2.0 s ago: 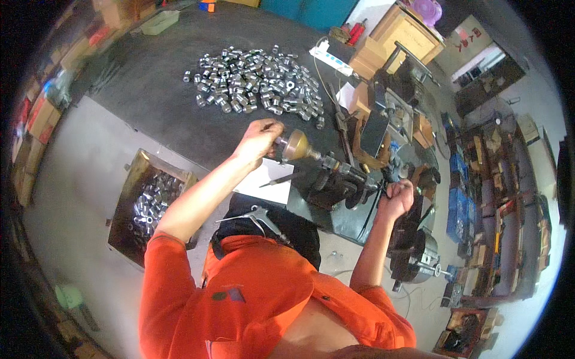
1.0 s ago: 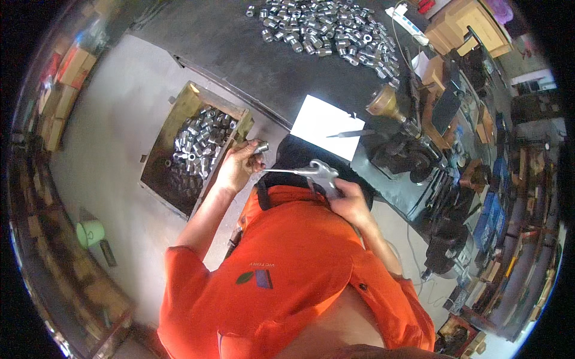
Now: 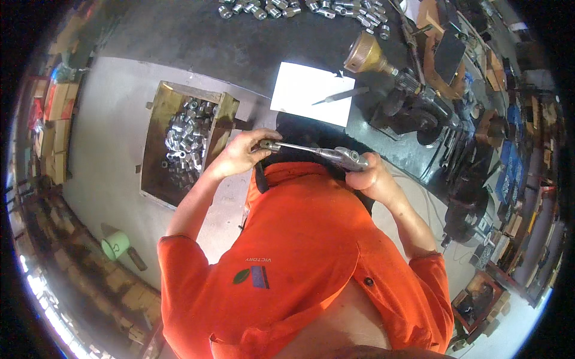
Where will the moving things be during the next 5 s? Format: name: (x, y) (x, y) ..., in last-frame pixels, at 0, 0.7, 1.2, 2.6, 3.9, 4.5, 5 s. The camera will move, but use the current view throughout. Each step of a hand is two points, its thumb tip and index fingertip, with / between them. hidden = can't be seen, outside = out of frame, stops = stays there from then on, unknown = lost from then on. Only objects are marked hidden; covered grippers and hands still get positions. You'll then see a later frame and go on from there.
silver air blow gun: (342, 158) (355, 161) (357, 158) (240, 99) (274, 114) (276, 108) (262, 108)
hand-cranked spindle with brass chuck: (365, 55) (365, 55) (365, 55) (365, 55) (384, 71) (385, 71) (365, 54)
left hand: (270, 151)/(278, 139) (260, 127)/(274, 134) (275, 153)/(282, 137) (276, 113)/(275, 95) (294, 136)/(285, 129) (294, 134)/(292, 121) (286, 129)/(283, 107)
right hand: (351, 178)/(359, 173) (355, 180)/(355, 176) (360, 177)/(357, 172) (379, 180)/(366, 137) (470, 116)/(460, 104) (474, 118)/(468, 109) (437, 200)/(435, 177)

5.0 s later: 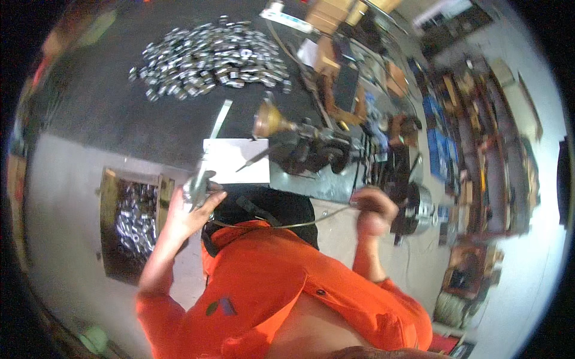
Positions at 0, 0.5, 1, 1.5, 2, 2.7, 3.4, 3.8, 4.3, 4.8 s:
silver air blow gun: (198, 184) (246, 216) (304, 219) (265, 205) (267, 206) (278, 208) (287, 214) (289, 211) (256, 208) (259, 198)
steel hex fitting: (287, 86) (287, 86) (287, 86) (287, 86) (283, 90) (226, 169) (224, 216) (222, 214) (237, 132) (247, 122)
left hand: (220, 197)/(214, 179) (257, 235)/(249, 217) (225, 205)/(233, 201) (245, 102)/(248, 94) (280, 92)/(276, 85) (227, 171)/(225, 161) (221, 211)/(221, 211) (219, 206)/(220, 212) (225, 129)/(228, 122) (239, 111)/(243, 113)
right hand: (362, 211)/(355, 195) (258, 237)/(247, 209) (314, 236)/(310, 232) (275, 220)/(276, 219) (277, 227)/(277, 224) (283, 226)/(279, 223) (299, 225)/(285, 214) (298, 219)/(286, 211) (279, 225)/(269, 211) (363, 162)/(359, 157)

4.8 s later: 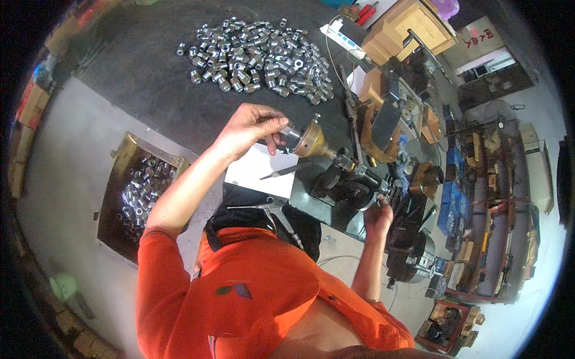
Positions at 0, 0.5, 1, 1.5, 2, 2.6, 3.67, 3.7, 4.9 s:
hand-cranked spindle with brass chuck: (311, 142) (311, 142) (306, 140) (310, 141) (314, 140) (311, 140) (307, 139) (308, 139) (295, 139)
left hand: (285, 122)/(286, 124) (279, 118)/(283, 116) (279, 122)/(283, 118) (286, 129)/(288, 122) (289, 132)/(296, 121) (291, 134)/(297, 125) (292, 129)/(293, 123) (291, 129)/(293, 122) (134, 183)/(129, 176)
right hand: (382, 201)/(379, 195) (392, 211)/(386, 204) (382, 202)/(376, 194) (381, 198)/(376, 188) (386, 210)/(380, 207) (401, 176)/(397, 172) (409, 173)/(404, 174) (416, 176)/(410, 176) (379, 201)/(373, 201)

